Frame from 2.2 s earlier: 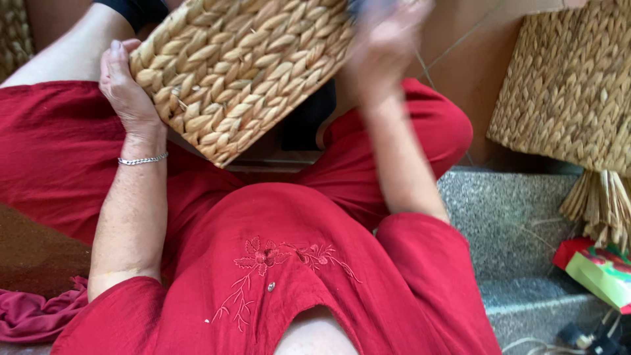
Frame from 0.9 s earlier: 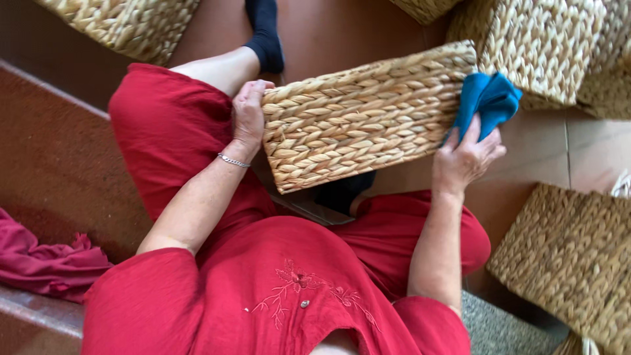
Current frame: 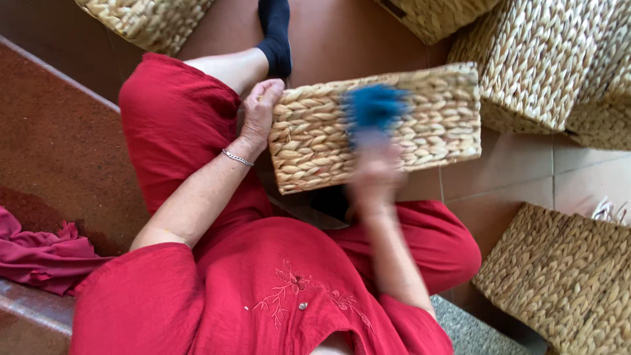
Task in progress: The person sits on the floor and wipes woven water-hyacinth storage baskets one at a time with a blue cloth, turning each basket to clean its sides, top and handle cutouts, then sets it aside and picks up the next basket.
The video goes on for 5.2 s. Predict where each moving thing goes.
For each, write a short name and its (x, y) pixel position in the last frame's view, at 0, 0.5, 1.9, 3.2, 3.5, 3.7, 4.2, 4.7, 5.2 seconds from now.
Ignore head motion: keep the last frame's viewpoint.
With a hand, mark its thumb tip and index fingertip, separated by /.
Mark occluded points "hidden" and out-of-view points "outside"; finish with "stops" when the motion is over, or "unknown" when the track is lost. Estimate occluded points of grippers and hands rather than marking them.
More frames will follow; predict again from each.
woven water-hyacinth basket: (375, 128) (359, 134) (349, 137) (338, 145) (351, 144) (353, 132) (359, 96) (365, 114) (367, 122)
blue cloth: (375, 110) (493, 116) (479, 129) (443, 151) (463, 169) (474, 153) (457, 126) (474, 90) (350, 77)
left hand: (278, 85)/(281, 83) (262, 90)/(273, 89) (251, 89)/(268, 92) (244, 89)/(252, 87) (247, 132)/(259, 122) (234, 121)/(253, 114) (253, 111)/(258, 101) (310, 47)/(328, 33) (276, 68)/(297, 55)
right hand: (365, 158)/(363, 136) (465, 139)/(477, 119) (463, 138)/(474, 121) (451, 155)/(449, 160) (467, 154)/(468, 153) (472, 143)/(475, 135) (432, 189)/(459, 173) (460, 134)/(476, 118) (374, 125)/(367, 110)

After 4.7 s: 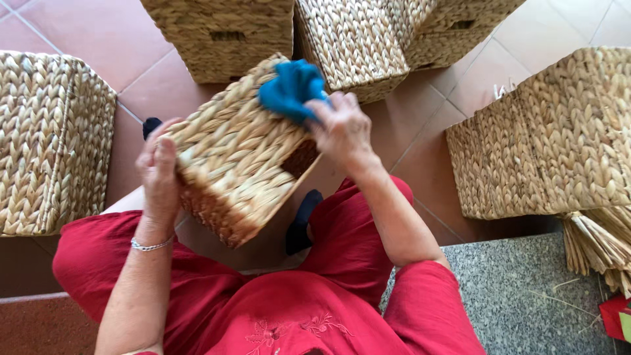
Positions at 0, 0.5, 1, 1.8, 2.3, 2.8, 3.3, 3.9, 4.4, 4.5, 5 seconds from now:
woven water-hyacinth basket: (245, 153) (252, 157) (245, 159) (238, 152) (284, 108) (270, 117) (279, 117) (274, 116) (272, 121) (270, 118) (267, 117)
blue cloth: (292, 91) (198, 138) (159, 227) (312, 70) (232, 107) (273, 46) (304, 16) (302, 8) (269, 37) (295, 17) (277, 46)
left hand: (166, 139)/(179, 123) (156, 167)/(168, 150) (156, 178)/(161, 159) (132, 169)/(155, 150) (210, 115)/(216, 98) (207, 126)/(209, 107) (213, 126)/(221, 109) (205, 120)/(219, 108) (202, 122)/(215, 110) (200, 119)/(214, 107) (196, 119)/(212, 107)
right hand: (311, 120)/(307, 104) (242, 155)/(227, 149) (212, 244)/(195, 235) (324, 80)/(318, 79) (272, 144)/(250, 130) (291, 88)/(283, 72) (314, 54)/(308, 38) (308, 43)/(300, 28) (292, 73)/(282, 59) (304, 54)/(295, 32) (301, 80)/(290, 68)

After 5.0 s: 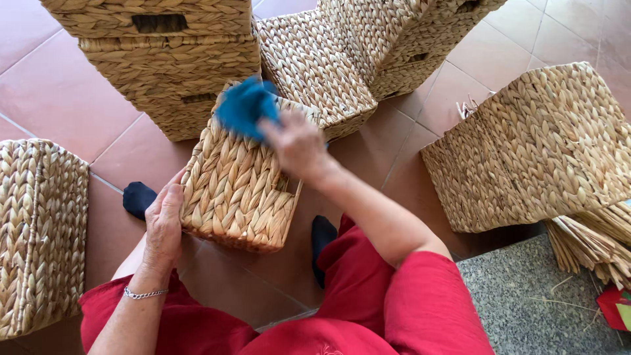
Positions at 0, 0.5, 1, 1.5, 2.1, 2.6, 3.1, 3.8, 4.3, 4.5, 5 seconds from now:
woven water-hyacinth basket: (246, 173) (248, 162) (247, 162) (243, 169) (244, 170) (247, 165) (250, 167) (245, 168) (246, 169) (240, 175) (211, 243)
blue cloth: (247, 107) (205, 212) (205, 232) (217, 140) (237, 125) (275, 80) (215, 113) (270, 106) (204, 195) (275, 85) (269, 161)
left hand: (175, 187)/(190, 171) (171, 185)/(184, 169) (166, 185)/(180, 170) (156, 185)/(183, 172) (166, 185)/(184, 169) (174, 186)/(190, 170) (175, 188)/(189, 172) (174, 188)/(187, 172) (170, 191)/(183, 174) (170, 200)/(182, 181) (122, 284)/(127, 261)
right hand: (276, 135)/(263, 125) (252, 232)/(233, 221) (246, 253)/(228, 240) (248, 171)/(236, 159) (265, 160)/(256, 144) (284, 106)/(278, 91) (259, 134)/(243, 126) (291, 131)/(283, 121) (249, 207)/(233, 204) (289, 111)/(286, 104) (280, 170)/(279, 165)

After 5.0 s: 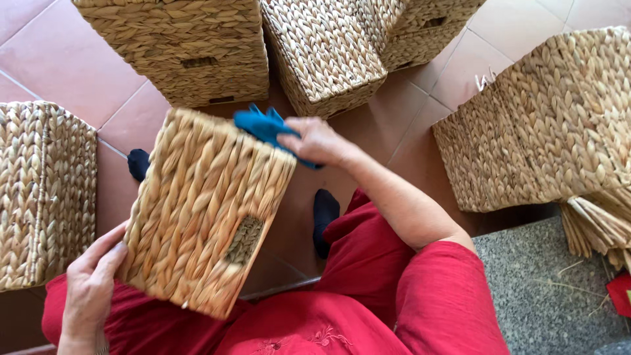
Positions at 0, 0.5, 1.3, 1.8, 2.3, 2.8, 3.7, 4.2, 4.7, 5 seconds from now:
woven water-hyacinth basket: (209, 209) (196, 230) (256, 193) (261, 199) (254, 201) (264, 187) (256, 190) (261, 190) (263, 182) (259, 189)
blue cloth: (268, 128) (280, 159) (214, 195) (298, 130) (312, 121) (221, 208) (326, 105) (236, 170) (197, 241) (318, 112)
left hand: (122, 243)/(128, 222) (134, 191)/(134, 181) (137, 216)/(164, 206) (162, 224)/(175, 217) (162, 219)/(176, 210) (158, 218)/(173, 208) (171, 208)/(177, 201) (169, 205)/(176, 200) (171, 203)/(178, 198) (173, 199)/(180, 194)
right hand: (279, 137)/(279, 133) (285, 171)/(280, 166) (244, 234)/(238, 217) (296, 159)/(292, 145) (320, 143)/(312, 125) (265, 228)/(243, 216) (326, 132)/(324, 113) (271, 198)/(254, 179) (236, 255)/(217, 245) (323, 138)/(321, 124)

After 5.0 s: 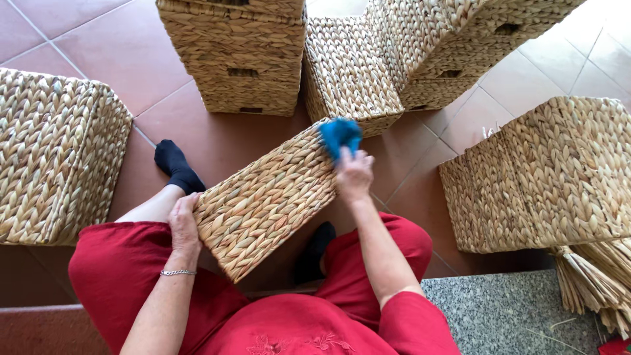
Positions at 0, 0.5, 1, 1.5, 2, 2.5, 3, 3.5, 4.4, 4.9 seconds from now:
woven water-hyacinth basket: (271, 199) (278, 193) (281, 193) (270, 199) (268, 210) (274, 200) (271, 196) (265, 193) (269, 169) (247, 167)
blue cloth: (340, 137) (231, 178) (241, 206) (360, 154) (322, 173) (207, 240) (357, 144) (353, 137) (275, 136) (329, 121)
left hand: (191, 194)/(198, 192) (184, 192)/(201, 190) (188, 191)/(201, 191) (182, 203)/(192, 203) (173, 202)/(182, 204) (171, 205)/(181, 206) (175, 218)/(176, 212) (171, 227)/(175, 218) (232, 116)/(233, 107) (166, 131)/(176, 132)
right hand: (340, 161)/(340, 149) (261, 199)/(241, 189) (268, 241)/(252, 226) (348, 186)/(353, 170) (340, 201)/(330, 183) (237, 256)/(222, 248) (362, 154)/(360, 151) (357, 150)/(355, 147) (296, 173)/(293, 156) (338, 120)/(335, 116)

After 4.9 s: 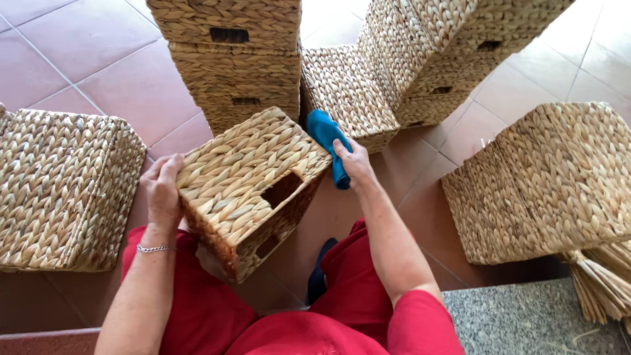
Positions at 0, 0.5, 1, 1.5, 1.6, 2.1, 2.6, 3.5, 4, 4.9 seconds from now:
woven water-hyacinth basket: (251, 187) (278, 165) (275, 175) (281, 161) (280, 170) (280, 162) (279, 167) (279, 166) (265, 162) (269, 172)
blue cloth: (327, 141) (353, 110) (305, 103) (230, 181) (272, 125) (226, 195) (260, 141) (227, 171) (211, 198) (300, 94)
left hand: (177, 157)/(186, 158) (211, 153)/(222, 152) (220, 166)/(232, 157) (207, 158)/(223, 156) (211, 160)/(228, 158) (208, 158)/(222, 157) (203, 156)/(220, 156) (196, 162)/(213, 160) (205, 171)/(203, 168) (201, 175)/(213, 169)
right hand: (336, 140)/(333, 137) (345, 132)/(352, 121) (321, 128)/(316, 119) (264, 207)/(250, 193) (300, 149)/(286, 138) (257, 221)/(239, 206) (278, 172)/(267, 155) (267, 194)/(247, 179) (235, 230)/(228, 216) (309, 112)/(310, 104)

